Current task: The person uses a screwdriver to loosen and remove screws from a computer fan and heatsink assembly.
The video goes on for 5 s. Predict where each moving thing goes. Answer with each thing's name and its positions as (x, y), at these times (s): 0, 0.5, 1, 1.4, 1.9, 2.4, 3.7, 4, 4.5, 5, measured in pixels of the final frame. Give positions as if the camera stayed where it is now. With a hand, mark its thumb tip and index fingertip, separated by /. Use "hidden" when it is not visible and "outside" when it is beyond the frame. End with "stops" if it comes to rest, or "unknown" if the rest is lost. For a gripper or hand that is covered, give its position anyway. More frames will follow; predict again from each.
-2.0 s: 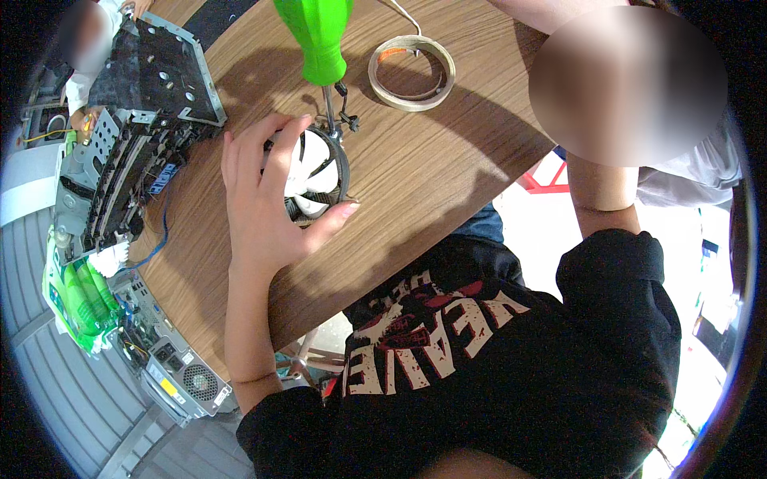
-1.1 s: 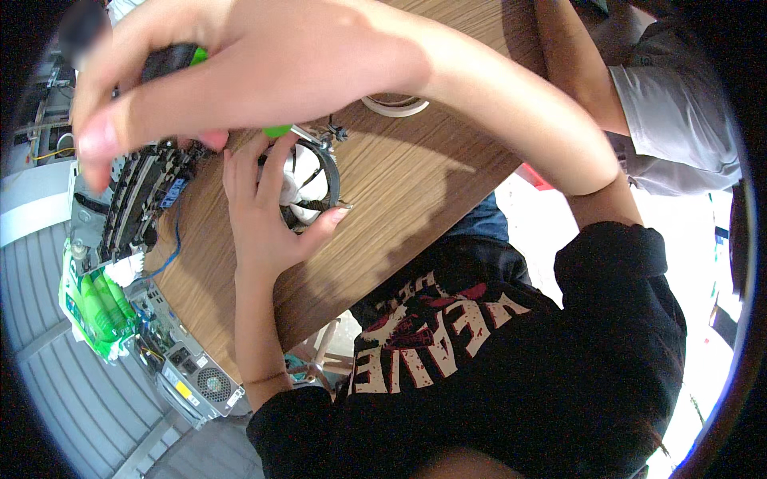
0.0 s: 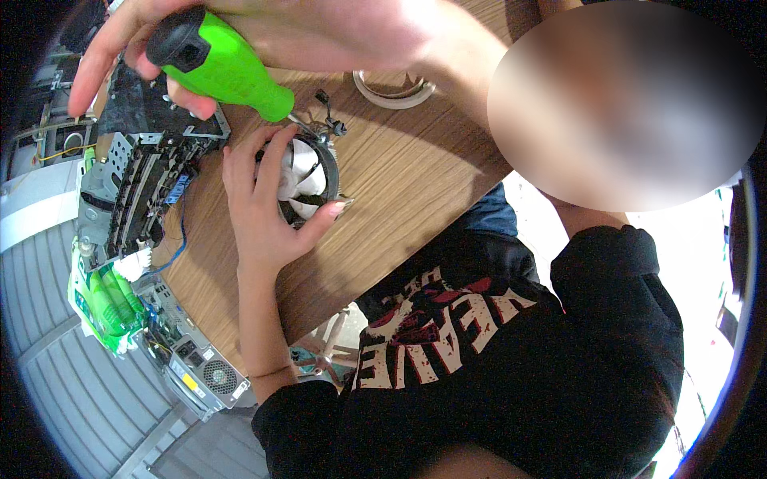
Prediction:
green-handled screwdriver: (256, 89) (258, 120) (281, 85) (241, 136) (234, 152) hidden (169, 156) (307, 86) (433, 21) (441, 25)
fan and heatsink assembly with white blades: (294, 178) (294, 178) (294, 178) (294, 178) (294, 178) (294, 178) hidden (277, 187) (272, 193) (309, 180)
left hand: (342, 204)/(292, 129) (342, 207)/(289, 132) (332, 213)/(285, 141) (331, 210)/(280, 145) (333, 213)/(289, 152) (332, 205)/(286, 141) (332, 216)/(279, 154) (335, 216)/(290, 142) (326, 217)/(242, 144) (337, 232)/(280, 122)
right hand: (163, 100)/(124, 100) (374, 74)/(333, 46) (173, 42)/(182, 10) (201, 214)/(150, 114) (142, 260)/(199, 205) (81, 112)/(148, 108) (139, 219)/(181, 178) outside/(281, 10) outside outside

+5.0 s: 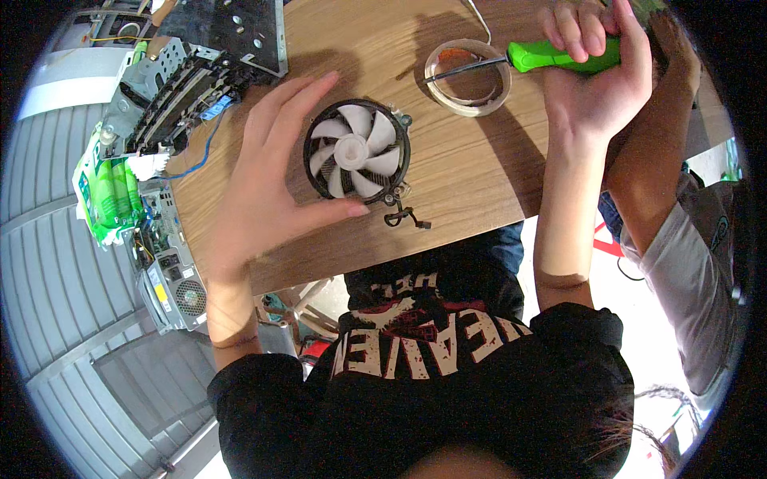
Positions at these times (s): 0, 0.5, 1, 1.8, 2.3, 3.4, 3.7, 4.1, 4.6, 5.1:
green-handled screwdriver: (531, 56) (528, 65) (497, 86) (494, 83) (530, 97) (468, 119) (458, 94) (434, 88) (562, 93) (510, 90)
fan and heatsink assembly with white blades: (352, 153) (350, 151) (354, 148) (356, 148) (339, 148) (346, 114) (331, 84) (331, 80) (327, 81) (339, 122)
left hand: (356, 206)/(343, 84) (358, 214)/(357, 96) (380, 194)/(372, 98) (376, 185)/(375, 99) (362, 207)/(296, 96) (358, 145)/(292, 117) (324, 96)/(283, 104) (330, 96)/(280, 103) (311, 98)/(288, 114) (357, 165)/(293, 141)
right hand: (632, 14)/(612, 36) (627, 11)/(609, 36) (578, 1)/(577, 41) outside/(565, 26) (571, 50)/outside (465, 122)/(459, 78) (455, 118)/(473, 47) (411, 122)/(435, 20) (406, 96)/(415, 26) (501, 113)/(499, 53)

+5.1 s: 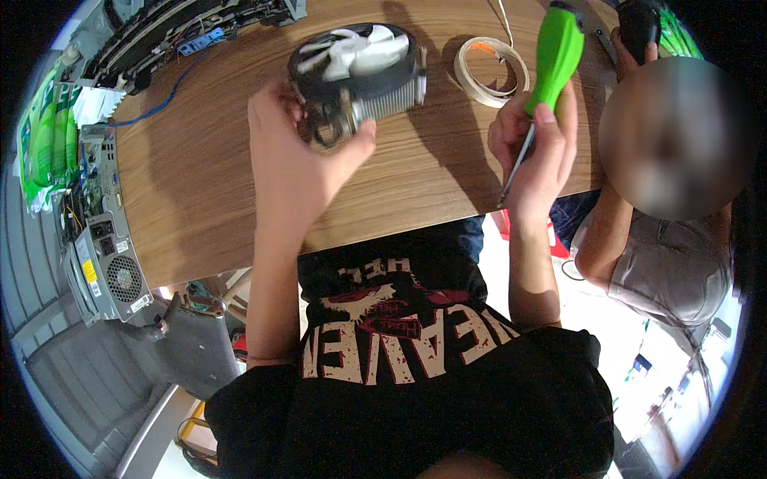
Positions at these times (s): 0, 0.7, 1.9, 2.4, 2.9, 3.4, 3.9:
green-handled screwdriver: (545, 91) (522, 123) (480, 126) (464, 121) (467, 118) (467, 131) (611, 78)
fan and heatsink assembly with white blades: (357, 78) (372, 105) (372, 120) (372, 112) stops
left hand: (371, 126)/(295, 88) (383, 218)/(306, 67) (377, 177)/(400, 67) (376, 161)/(406, 64) (386, 137)/(404, 53) (386, 139)/(403, 57) (389, 150)/(402, 56)
right hand: (538, 107)/(539, 60) (525, 134)/(507, 93) (427, 155)/(452, 97) (421, 136)/(447, 106) (424, 128)/(451, 102) (434, 134)/(449, 112) (569, 54)/(574, 57)

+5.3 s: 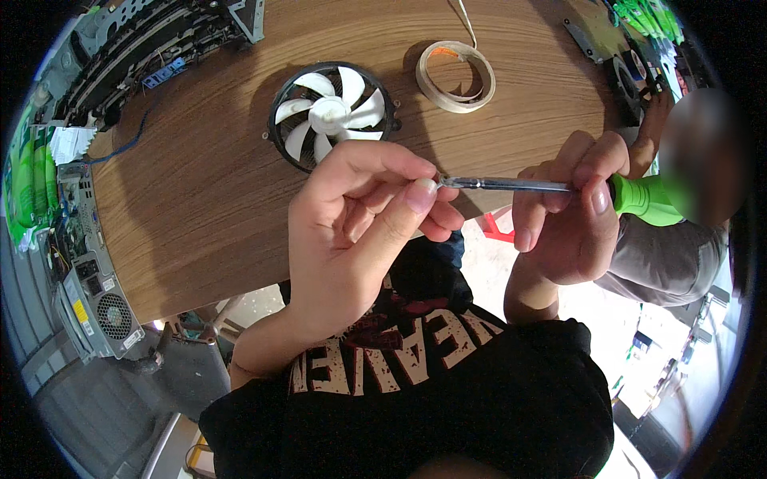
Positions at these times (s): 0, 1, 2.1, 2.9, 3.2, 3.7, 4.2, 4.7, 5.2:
green-handled screwdriver: (630, 195) (616, 207) (599, 187) (556, 104) (520, 86) (495, 85) (492, 90) (503, 122) (501, 112)
small silver screw: (440, 182) (427, 206) (430, 214) (413, 128) (396, 121) (393, 110) (394, 116) stops
left hand: (419, 195)/(422, 161) (405, 209)/(377, 164) (410, 216)/(394, 185) (360, 167)/(349, 59) (358, 159)/(347, 51) (362, 161)/(361, 48) (358, 162)/(340, 59) (365, 163)/(346, 66) (365, 159)/(346, 64)
right hand: (603, 190)/(581, 181) (569, 173)/(589, 177) (553, 203)/(589, 118) (516, 91)/(548, 71) (469, 76)/(512, 54) (437, 89)/(485, 44) (432, 99)/(469, 56) (438, 111)/(487, 87) (440, 107)/(482, 82)

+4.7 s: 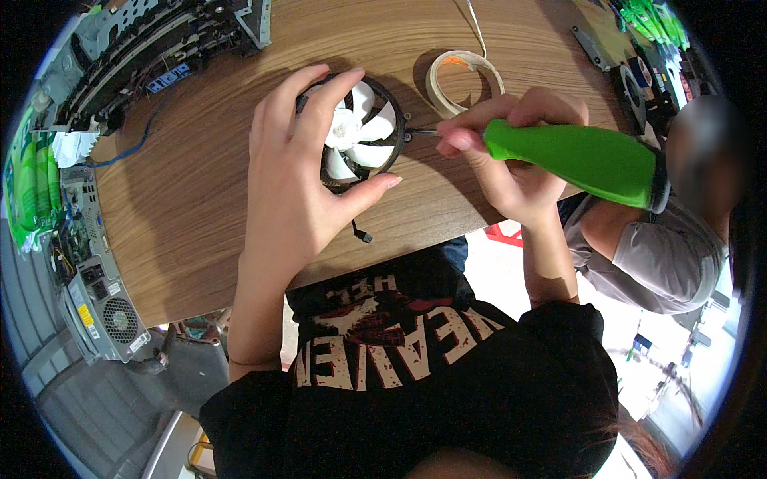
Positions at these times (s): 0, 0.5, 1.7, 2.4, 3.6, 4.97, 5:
green-handled screwdriver: (515, 143) (514, 132) (512, 134) (486, 103) (471, 85) (445, 90) (443, 87)
fan and heatsink assembly with white blades: (346, 132) (346, 132) (346, 132) (346, 132) (346, 132) (358, 76) (358, 76)
left hand: (376, 176)/(360, 79) (376, 172)/(360, 78) (373, 175)/(359, 88) (375, 174)/(357, 89) (468, 107)/outside (341, 124)/(379, 34) (343, 122)/(381, 34)
right hand: (452, 128)/(502, 107) (453, 123)/(497, 102) (451, 121)/(487, 97) (420, 130)/(443, 92) (555, 80)/outside (493, 58)/outside (485, 62)/outside

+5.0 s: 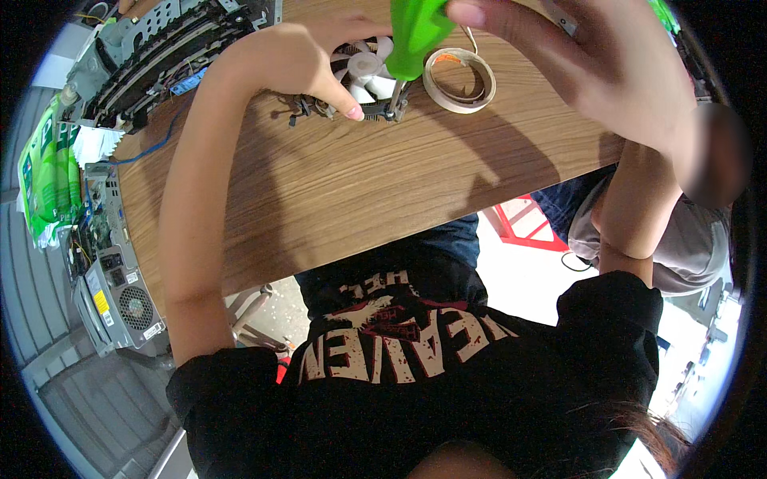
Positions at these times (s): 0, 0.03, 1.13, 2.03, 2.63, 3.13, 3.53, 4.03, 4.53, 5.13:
green-handled screwdriver: (410, 50) (409, 49) (388, 62) (407, 49) (410, 62) (388, 36) (370, 30) (405, 54) (376, 53) (404, 57)
left hand: (348, 117)/(378, 37) (350, 114)/(380, 37) (363, 124)/(400, 56) (356, 116)/(387, 39) (361, 119)/(386, 50) (358, 127)/(390, 43) (353, 119)/(385, 40) (373, 117)/(382, 42) (368, 122)/(385, 43) (360, 115)/(386, 39)
right hand: (435, 21)/outside (431, 25)/outside (402, 95)/(410, 56) outside (436, 104)/(445, 10) outside outside (510, 25)/(518, 19) outside outside

